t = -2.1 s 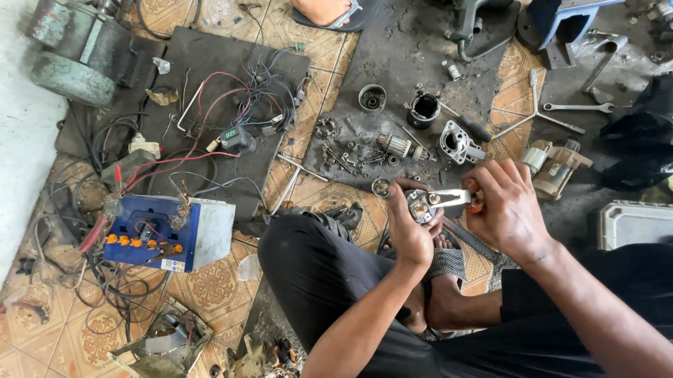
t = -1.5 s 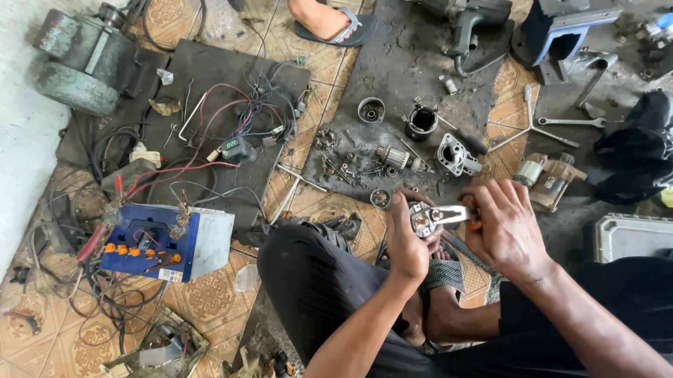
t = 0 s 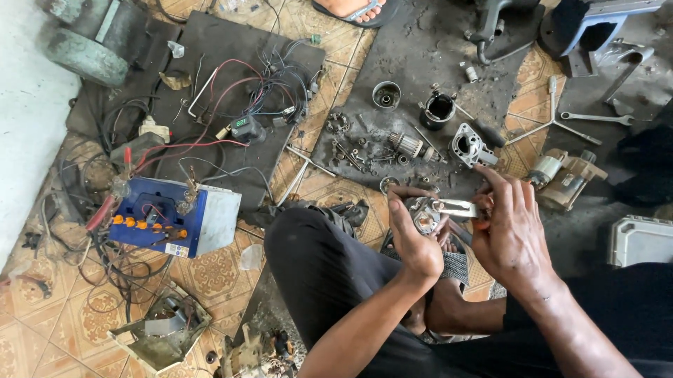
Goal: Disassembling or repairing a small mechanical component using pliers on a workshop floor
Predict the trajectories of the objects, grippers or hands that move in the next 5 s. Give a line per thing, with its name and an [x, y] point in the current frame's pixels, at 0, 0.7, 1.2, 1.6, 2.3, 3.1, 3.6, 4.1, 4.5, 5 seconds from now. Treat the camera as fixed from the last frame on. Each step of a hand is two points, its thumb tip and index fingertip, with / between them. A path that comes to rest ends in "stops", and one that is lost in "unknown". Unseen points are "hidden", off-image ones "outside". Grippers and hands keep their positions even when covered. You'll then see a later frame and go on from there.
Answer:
orange-handled pliers: [473, 210] [470, 218] [481, 232] [458, 267] [447, 261] [465, 270] [493, 274] [466, 276] [457, 273] [478, 276]
round solenoid cap with copper terminals: [425, 215] [422, 217] [421, 206] [419, 210] [425, 215] [434, 230] [449, 253] [441, 234] [441, 233] [445, 242]
left hand: [390, 203]/[421, 198] [382, 205]/[417, 199] [405, 179]/[430, 193] [416, 178]/[436, 207] [425, 183]/[446, 212] [442, 201]/[457, 226] [465, 221]/[471, 259] [449, 203]/[464, 235] [446, 201]/[460, 232] [454, 210]/[468, 243]
right hand: [485, 221]/[482, 165] [470, 207]/[487, 222] [491, 243]/[468, 258] [492, 264]/[470, 277] [472, 255]/[437, 273] [493, 264]/[484, 290] [519, 256]/[510, 288] [496, 269]/[491, 291] [477, 267]/[446, 286] [503, 266]/[486, 306]

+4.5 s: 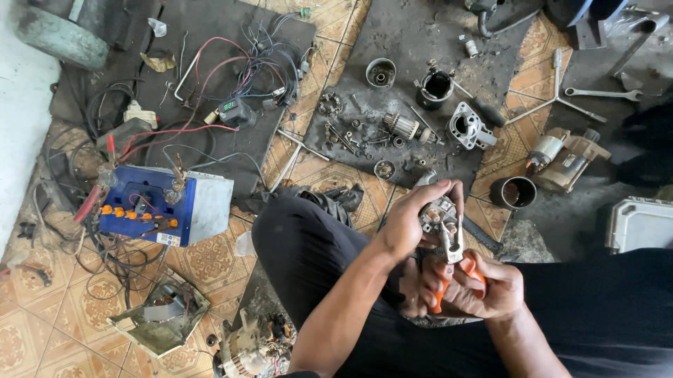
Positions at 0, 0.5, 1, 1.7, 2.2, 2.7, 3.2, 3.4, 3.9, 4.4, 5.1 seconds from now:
orange-handled pliers: [454, 257] [476, 261] [515, 270] [446, 238] [445, 245] [492, 263] [510, 257] [498, 250] [454, 249] [475, 257] [477, 249]
round solenoid cap with copper terminals: [437, 216] [441, 226] [463, 262] [421, 197] [421, 206] [443, 233] [454, 243] [443, 217] [432, 209] [439, 220] [435, 210]
left hand: [442, 183]/[457, 215] [451, 192]/[466, 226] [483, 242]/[493, 259] [412, 167]/[438, 186] [412, 174]/[437, 180] [457, 203]/[463, 232] [470, 214]/[487, 228] [447, 182]/[468, 216] [429, 174]/[454, 203] [444, 187]/[458, 221] [440, 175]/[456, 213]
right hand: [474, 251]/[443, 271] [502, 251]/[483, 292] [525, 255]/[562, 292] [475, 233]/[439, 230] [466, 241]/[442, 257] [513, 248]/[505, 288] [531, 243]/[527, 278] [525, 242]/[492, 269] [476, 241]/[438, 257] [501, 246]/[481, 287] [505, 259]/[488, 257]

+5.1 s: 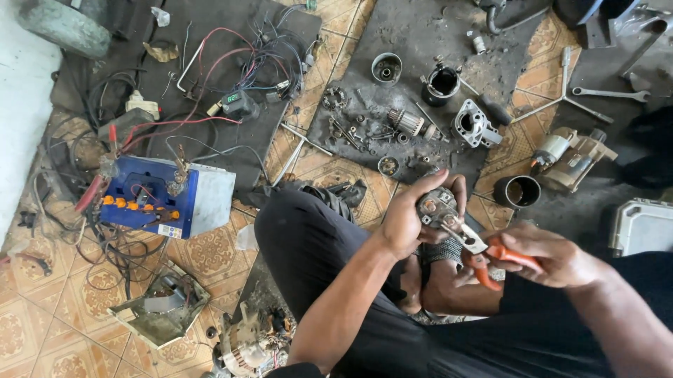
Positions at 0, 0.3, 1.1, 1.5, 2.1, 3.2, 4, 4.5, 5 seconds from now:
orange-handled pliers: [478, 248] [464, 254] [447, 248] [454, 257] [470, 263] [458, 203] [453, 202] [483, 192] [502, 187]
round solenoid cap with copper terminals: [436, 208] [426, 201] [432, 206] [437, 214] [445, 222] [416, 174] [418, 183] [425, 185] [425, 178]
left hand: [442, 172]/[458, 211] [427, 167]/[445, 198] [434, 171]/[456, 204] [441, 181]/[461, 212] [452, 189]/[466, 223] [385, 156]/[425, 166] [380, 166]/[417, 169] [419, 148]/[434, 198] [397, 149]/[442, 169]
right hand: [507, 258]/[489, 255] [498, 256]/[481, 277] [475, 251]/[446, 248] [477, 256]/[444, 270] [494, 250]/[469, 289] [465, 215]/[451, 220] [454, 221]/[455, 206] [485, 210]/[503, 200] [508, 213]/[523, 205]

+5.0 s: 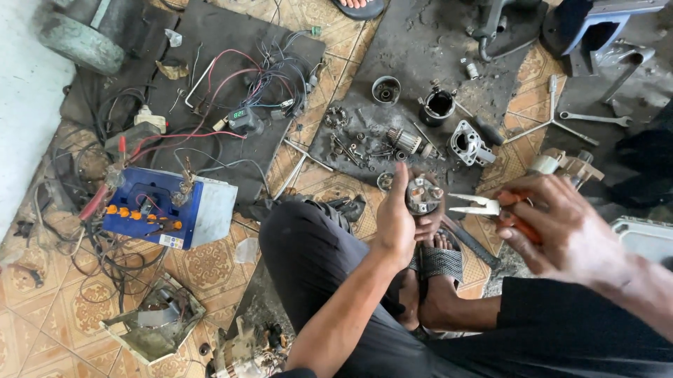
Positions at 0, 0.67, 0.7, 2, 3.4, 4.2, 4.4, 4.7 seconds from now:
orange-handled pliers: [494, 207] [447, 220] [446, 220] [458, 212] [445, 234] [451, 223] [450, 216] [450, 211]
round solenoid cap with copper terminals: [423, 196] [422, 207] [421, 207] [418, 211] [422, 222] [418, 214] [415, 211] [409, 207]
left hand: [396, 169]/[438, 188] [399, 206]/[412, 186] [401, 207]/[412, 187] [392, 191]/[420, 195] [425, 227]/[411, 204] [394, 203]/[417, 195] [387, 199]/[414, 195] [384, 195]/[402, 188]
right hand: [500, 232]/[514, 225] [448, 238]/[440, 231] [447, 238]/[440, 233] [457, 231]/[469, 222] [445, 256]/[441, 251] [445, 244]/[456, 241] [443, 237]/[457, 232] [443, 226]/[451, 216]

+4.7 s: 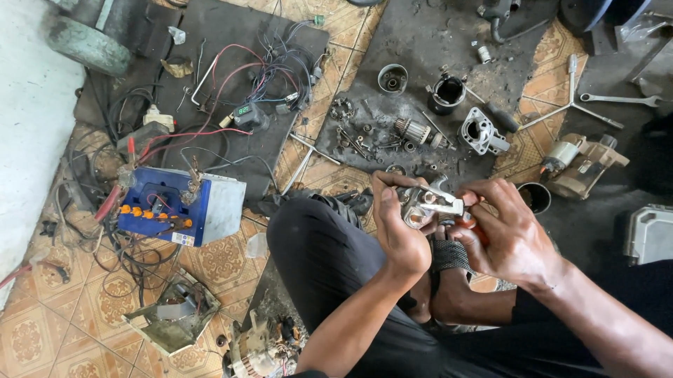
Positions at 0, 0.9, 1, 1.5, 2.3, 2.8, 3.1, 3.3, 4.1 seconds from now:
orange-handled pliers: [461, 208] [488, 202] [485, 202] [452, 222] [459, 215] [462, 204] [476, 193] [467, 198] [473, 190]
round solenoid cap with copper terminals: [415, 206] [430, 209] [428, 207] [404, 202] [418, 197] [418, 191] [429, 193] [423, 188] [428, 196]
left hand: [388, 193]/[408, 186] [420, 185]/[440, 191] [417, 184]/[440, 191] [374, 199]/[409, 184] [391, 181]/[424, 184] [397, 172]/[421, 178] [415, 168]/[440, 198] [400, 180]/[420, 171] [413, 177]/[432, 162]
right hand: [452, 224]/[461, 213] [489, 221]/[503, 201] [486, 225]/[506, 206] [448, 245]/[446, 228] [447, 237]/[465, 235] [452, 223]/[466, 207] [477, 214]/[490, 191] [461, 218]/[479, 210] [477, 215]/[493, 192]

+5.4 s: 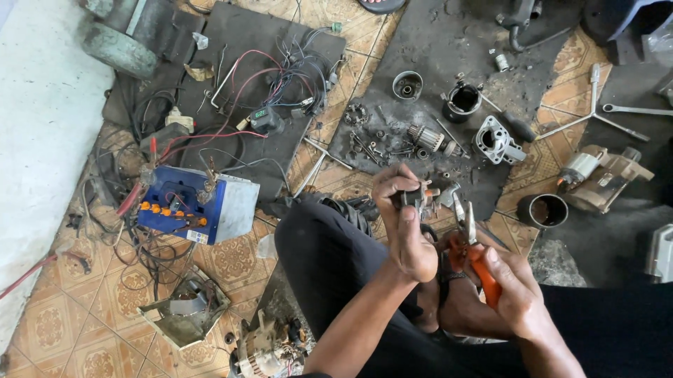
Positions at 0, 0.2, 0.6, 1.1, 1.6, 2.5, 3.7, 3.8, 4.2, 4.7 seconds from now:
orange-handled pliers: [470, 239] [460, 246] [459, 243] [455, 243] [447, 241] [451, 230] [455, 234] [456, 233] [453, 234] [450, 237]
round solenoid cap with copper terminals: [413, 200] [426, 206] [428, 212] [430, 216] [415, 210] [414, 210] [419, 212] [423, 215] [425, 221] [427, 233]
left hand: [406, 209]/[416, 183] [423, 220]/[422, 193] [432, 228]/[430, 202] [440, 230]/[427, 201] [409, 217]/[415, 190] [397, 212]/[410, 193] [419, 218]/[412, 197] [428, 223]/[415, 199] [432, 237]/[418, 210] [399, 232]/[407, 220]
right hand: [488, 251]/[455, 242] [477, 258]/[448, 261] [471, 252]/[444, 259] [461, 256]/[448, 271] [448, 256]/[441, 279] [449, 245]/[445, 242] [445, 255]/[456, 246] [450, 260]/[465, 247] [453, 252]/[444, 259] [446, 257]/[445, 248]

